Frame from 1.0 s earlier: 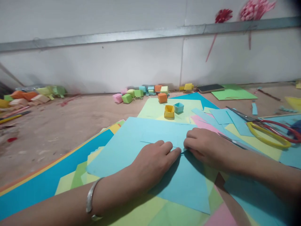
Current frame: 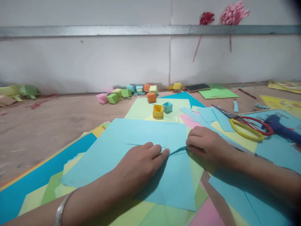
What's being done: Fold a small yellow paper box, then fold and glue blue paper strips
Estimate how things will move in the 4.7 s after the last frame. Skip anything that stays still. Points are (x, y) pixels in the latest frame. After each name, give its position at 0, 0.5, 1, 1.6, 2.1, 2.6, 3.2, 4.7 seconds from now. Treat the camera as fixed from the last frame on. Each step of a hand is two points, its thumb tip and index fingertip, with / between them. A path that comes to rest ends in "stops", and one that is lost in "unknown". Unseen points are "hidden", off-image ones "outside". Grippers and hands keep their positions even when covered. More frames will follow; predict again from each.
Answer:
long narrow blue paper strip: (176, 152) (175, 153) (174, 154) (175, 153) (179, 152) (179, 152) (179, 152) (188, 150)
left hand: (158, 156)/(167, 151) (158, 157)/(167, 152) (160, 159)/(167, 151) (160, 159)/(167, 150) (160, 160)/(165, 159) (166, 159)/(171, 155) (169, 158)/(167, 159) (179, 155)/(177, 161)
right hand: (188, 142)/(191, 150) (191, 143)/(189, 151) (192, 146)/(182, 147) (199, 143)/(202, 151) (200, 151)/(202, 154) (203, 148)/(202, 155) (203, 150)/(196, 152) (205, 150)/(203, 157)

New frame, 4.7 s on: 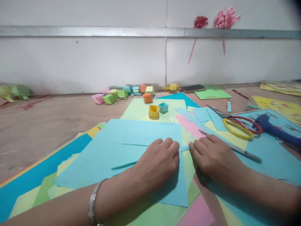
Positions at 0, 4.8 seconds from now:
long narrow blue paper strip: (182, 149) (161, 155)
left hand: (173, 154)/(171, 160) (133, 171)/(146, 159)
right hand: (197, 149)/(196, 155) (202, 157)/(201, 164)

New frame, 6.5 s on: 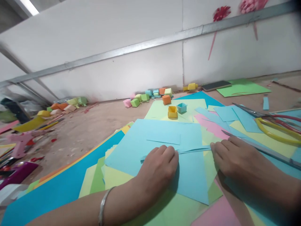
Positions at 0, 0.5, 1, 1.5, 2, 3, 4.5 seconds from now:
long narrow blue paper strip: (183, 151) (181, 152) (180, 154) (188, 152) (186, 153) (200, 153) (198, 155)
left hand: (169, 159)/(172, 164) (164, 155)/(169, 162) (168, 157)/(167, 162) (179, 163)/(179, 153) (175, 154)/(176, 155) (191, 156)/(192, 154) (191, 153)/(187, 158)
right hand: (226, 159)/(222, 165) (201, 151)/(193, 151) (194, 153)/(189, 152) (218, 153)/(205, 149) (220, 157)/(210, 153) (212, 151)/(204, 149) (203, 154)/(205, 158)

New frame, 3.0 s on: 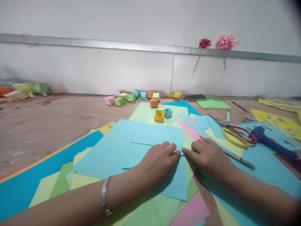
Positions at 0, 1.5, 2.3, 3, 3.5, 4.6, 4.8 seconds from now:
long narrow blue paper strip: (182, 154) (180, 156) (161, 161) (160, 164) (165, 157) (179, 151) (183, 155)
left hand: (174, 158)/(175, 156) (174, 155)/(170, 160) (140, 166)/(138, 177) (132, 168)/(129, 165) (137, 160)/(136, 166) (165, 87)/(163, 101) (171, 99)/(163, 104)
right hand: (191, 153)/(185, 151) (184, 155)/(185, 159) (187, 157)/(183, 158) (189, 155)/(185, 158) (194, 152)/(190, 158) (154, 112)/(158, 126) (154, 112)/(156, 126)

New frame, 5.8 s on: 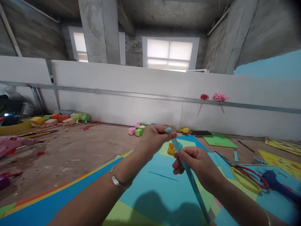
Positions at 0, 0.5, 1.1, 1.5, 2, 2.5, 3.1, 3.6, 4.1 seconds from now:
long narrow blue paper strip: (189, 173) (170, 152) (160, 145) (155, 141) (173, 165) (170, 145) (174, 144) (172, 142) (179, 137)
left hand: (182, 134)/(176, 135) (162, 119)/(157, 121) (148, 113)/(145, 114) (146, 110)/(142, 110) (164, 119)/(159, 120) (172, 131)/(171, 128) (164, 137)/(174, 130) (166, 133)/(167, 131) (161, 137)/(164, 134)
right hand: (175, 149)/(174, 161) (173, 152)/(168, 167) (165, 162)/(165, 177) (163, 169)/(169, 179) (179, 168)/(168, 155) (179, 157)/(178, 167) (183, 152)/(181, 164) (184, 151)/(183, 155) (191, 141)/(192, 136)

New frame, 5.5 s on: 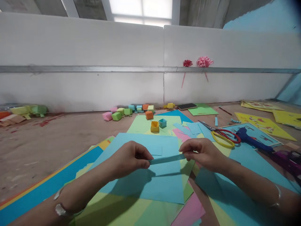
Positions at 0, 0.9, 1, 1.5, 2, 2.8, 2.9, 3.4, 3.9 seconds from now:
long narrow blue paper strip: (167, 159) (168, 169) (168, 173) (167, 165) (166, 155) (159, 154) (158, 159) (158, 171) (156, 173)
left hand: (150, 166)/(152, 165) (163, 174)/(164, 178) (163, 176)/(164, 181) (159, 164)/(160, 174) (154, 152)/(157, 152) (150, 143)/(148, 143) (149, 143)/(147, 139) (154, 150)/(153, 143) (155, 154)/(153, 154)
right hand: (185, 154)/(180, 154) (174, 165)/(171, 170) (173, 168)/(171, 175) (175, 163)/(175, 169) (177, 156)/(174, 154) (176, 166)/(167, 165) (174, 175)/(163, 175) (160, 159)/(161, 163) (154, 158)/(158, 161)

